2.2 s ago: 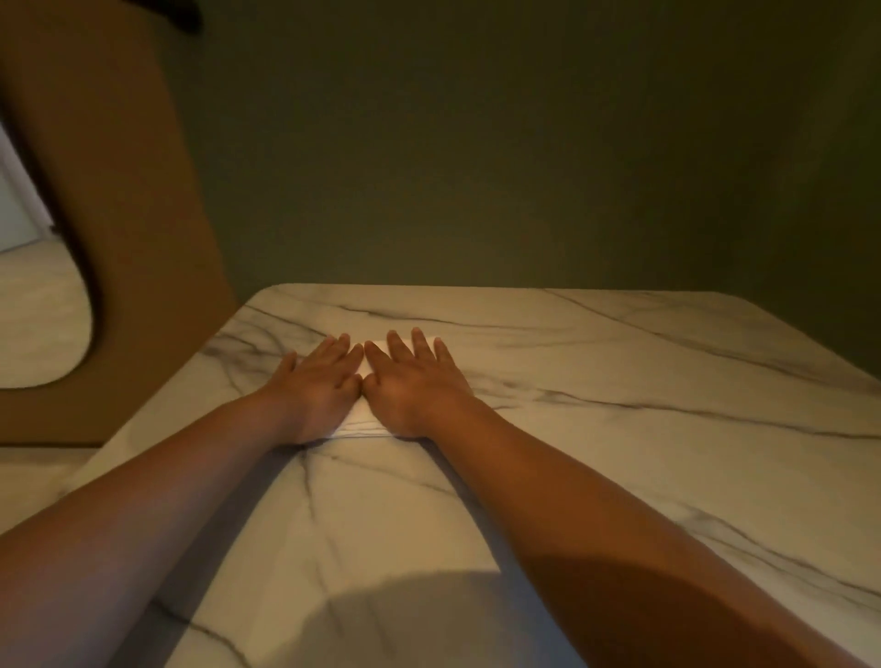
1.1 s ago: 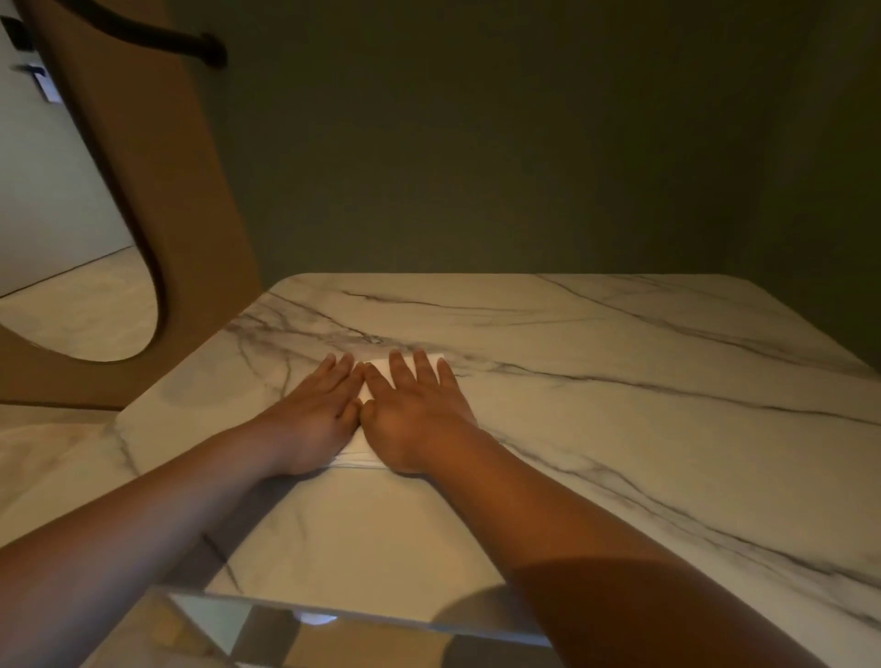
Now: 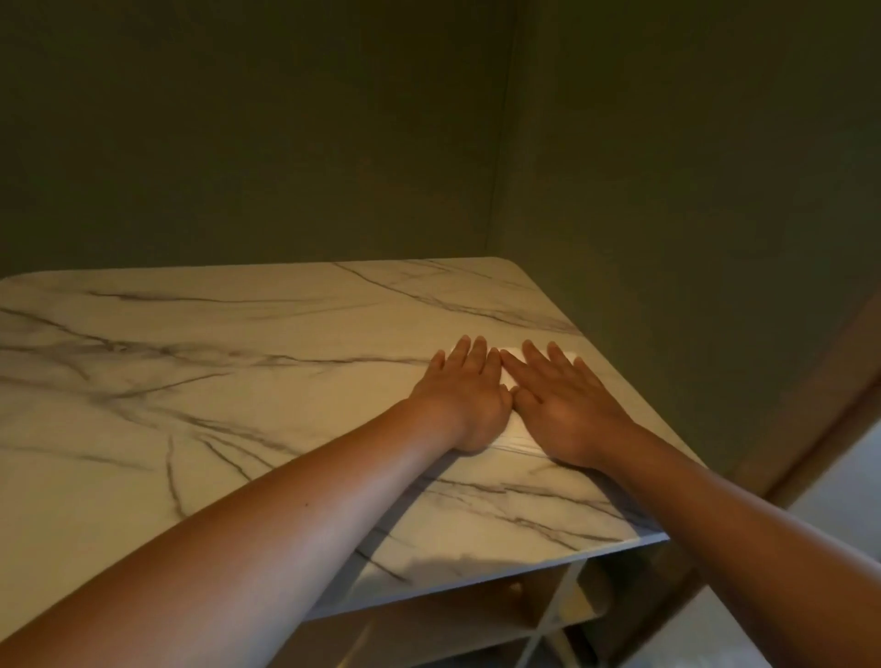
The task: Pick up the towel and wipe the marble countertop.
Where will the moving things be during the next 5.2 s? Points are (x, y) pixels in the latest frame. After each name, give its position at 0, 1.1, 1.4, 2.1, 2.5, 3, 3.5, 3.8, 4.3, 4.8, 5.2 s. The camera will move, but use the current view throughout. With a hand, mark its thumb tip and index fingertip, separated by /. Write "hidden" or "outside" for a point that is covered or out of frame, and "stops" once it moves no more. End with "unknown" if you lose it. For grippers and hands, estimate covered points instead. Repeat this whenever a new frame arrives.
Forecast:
white towel: (512, 399) (440, 340) (407, 305) (389, 295) (372, 337) (318, 472) (295, 468) (297, 384) (295, 305) (295, 293) (280, 321)
left hand: (503, 381)/(494, 344) (425, 331)/(415, 301) (394, 296)/(388, 272) (373, 288)/(370, 268) (354, 327)/(351, 301) (302, 458)/(303, 399) (283, 446)/(285, 388) (281, 370)/(281, 333) (275, 305)/(279, 276) (279, 294)/(281, 269) (260, 309)/(265, 287)
right hand: (517, 383)/(503, 346) (436, 324)/(421, 300) (404, 288)/(393, 273) (388, 282)/(385, 266) (371, 324)/(368, 299) (313, 455)/(318, 395) (292, 445)/(293, 388) (291, 366)/(290, 329) (292, 289)/(292, 269) (291, 281)/(293, 263) (276, 307)/(278, 283)

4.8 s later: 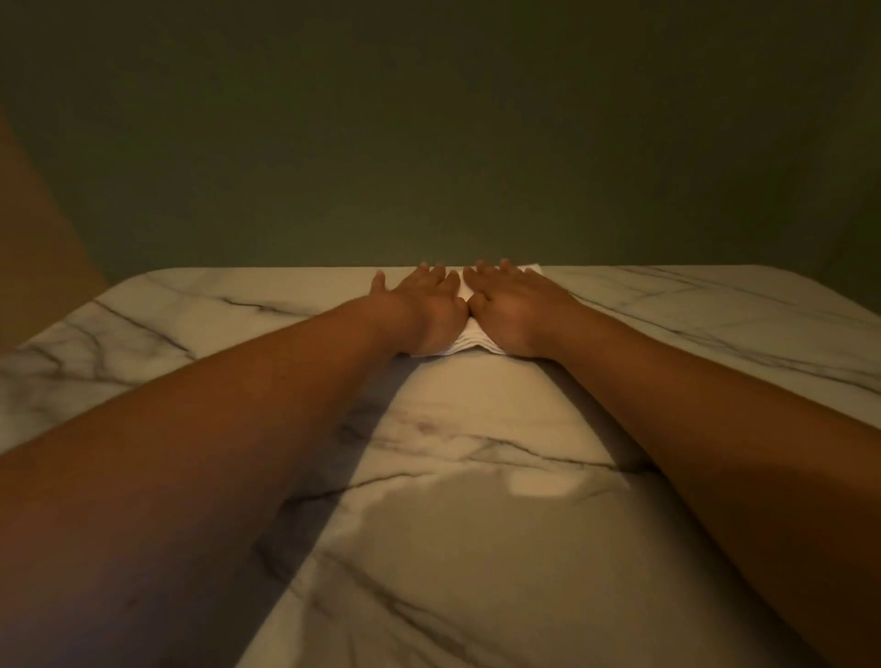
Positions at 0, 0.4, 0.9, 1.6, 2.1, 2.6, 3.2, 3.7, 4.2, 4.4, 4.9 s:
white towel: (471, 311) (461, 357) (415, 537) outside (327, 381) (322, 314) (284, 375) outside outside (57, 591) (180, 368)
left hand: (453, 312)/(451, 276) (439, 339)/(439, 303) (384, 524)/(386, 431) (300, 660)/(313, 507) (305, 365)/(311, 318) (306, 297)/(311, 271) (262, 362)/(275, 318) outside/(80, 566) outside (15, 564)/(72, 454) (156, 346)/(175, 307)
right hand: (472, 294)/(467, 267) (465, 340)/(460, 299) (417, 524)/(413, 426) (321, 661)/(325, 505) (321, 362)/(325, 316) (326, 293)/(339, 289) (286, 360)/(303, 314) outside/(114, 565) outside (7, 572)/(91, 451) (160, 349)/(196, 318)

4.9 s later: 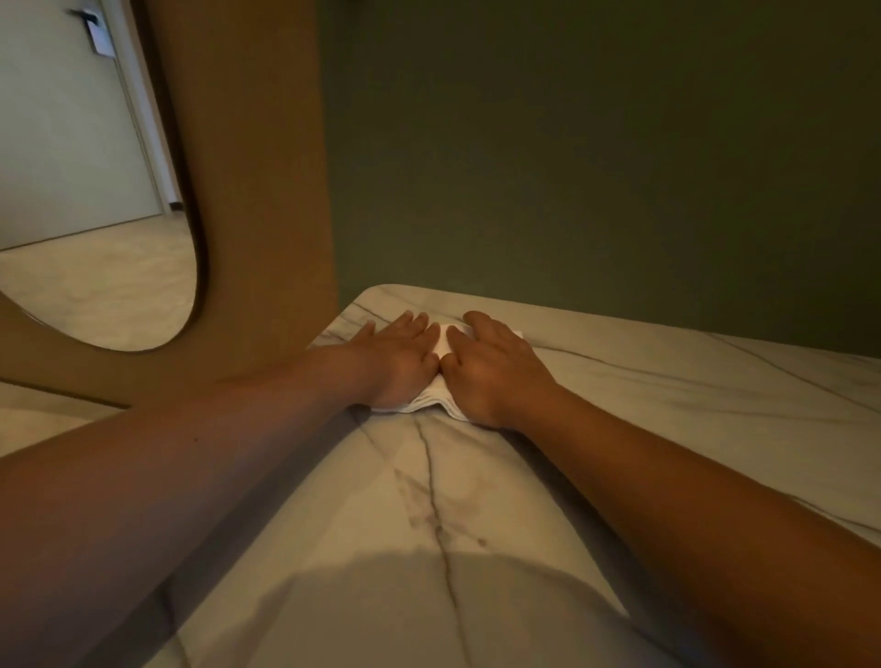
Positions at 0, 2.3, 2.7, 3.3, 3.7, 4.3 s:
white towel: (439, 372) (125, 584) outside outside outside outside
right hand: (445, 355)/(451, 332) (80, 560)/(129, 511) outside/(4, 642) outside outside unknown

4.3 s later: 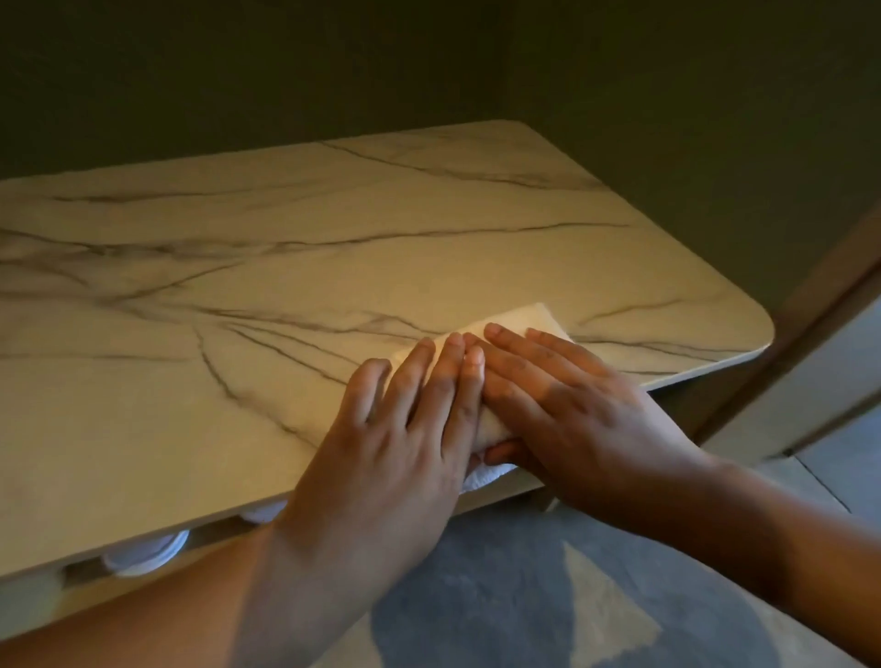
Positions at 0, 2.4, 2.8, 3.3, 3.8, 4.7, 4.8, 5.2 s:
white towel: (482, 397) (455, 195) (450, 172) (451, 179) (461, 237) (499, 396) (495, 404) (545, 267)
left hand: (467, 433)/(455, 343) (439, 207)/(433, 164) (446, 156)/(441, 133) (446, 168)/(439, 145) (455, 215)/(445, 201) (406, 344)/(427, 327) (401, 344)/(420, 332) (397, 232)/(409, 233)
right hand: (484, 433)/(470, 359) (457, 169)/(456, 160) (446, 154)/(445, 141) (449, 162)/(449, 146) (465, 217)/(464, 189) (573, 346)/(528, 303) (560, 346)/(529, 313) (678, 254)/(669, 225)

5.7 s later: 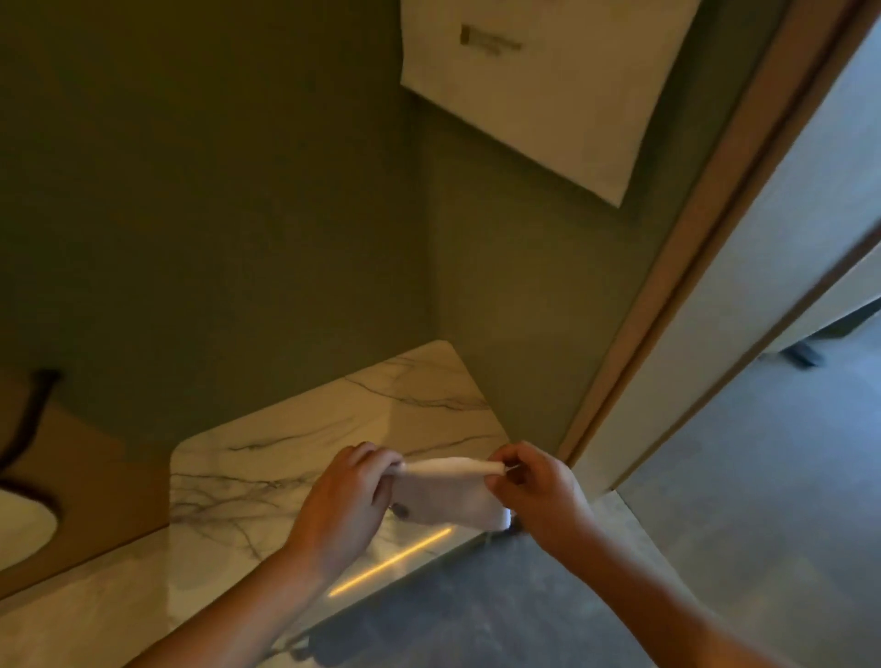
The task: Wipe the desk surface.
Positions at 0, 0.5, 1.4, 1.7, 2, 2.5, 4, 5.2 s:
white towel: (449, 492) (554, 312) hidden outside outside outside outside outside
left hand: (393, 475)/(405, 465) (413, 239)/(426, 171) unknown
right hand: (490, 477)/(490, 469) (741, 231)/(759, 181) unknown

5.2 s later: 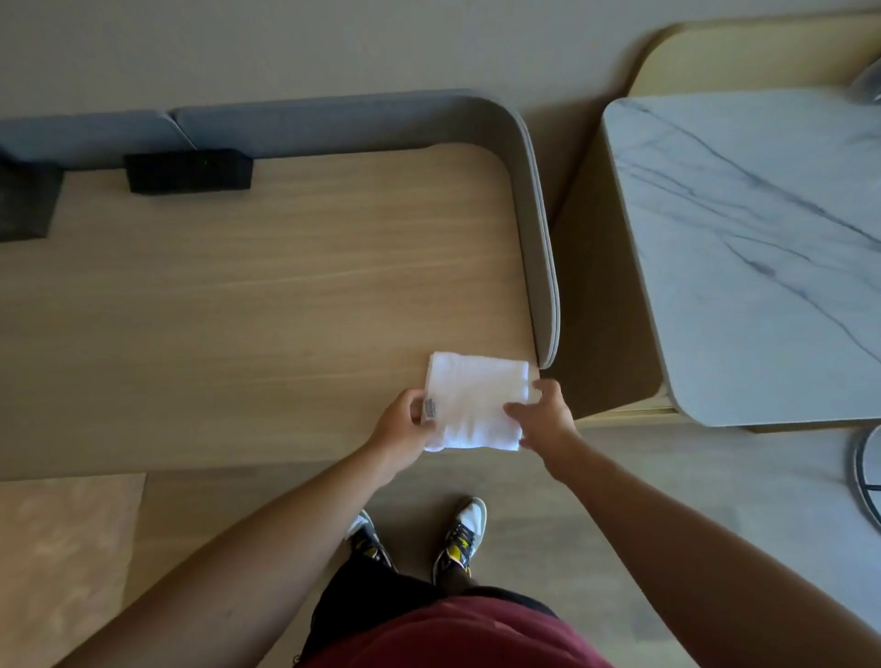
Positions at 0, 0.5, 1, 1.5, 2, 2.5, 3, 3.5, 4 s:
white towel: (476, 401) (476, 400) (443, 398) (428, 394) (439, 391) (439, 394) (439, 395) (434, 361) (428, 289)
left hand: (433, 426)/(434, 400) (494, 410)/(487, 383) (409, 359)/(426, 360) (328, 362)/(326, 375) (405, 386)/(406, 353) (423, 391)/(408, 354) (424, 390)/(410, 351) (422, 354)/(407, 315) (417, 280)/(402, 245)
right hand: (507, 405)/(531, 387) (500, 366)/(486, 373) (498, 402)/(504, 394) (528, 353)/(532, 347) (448, 393)/(455, 351) (443, 386)/(462, 344) (444, 386)/(464, 344) (438, 352)/(457, 311) (436, 279)/(450, 243)

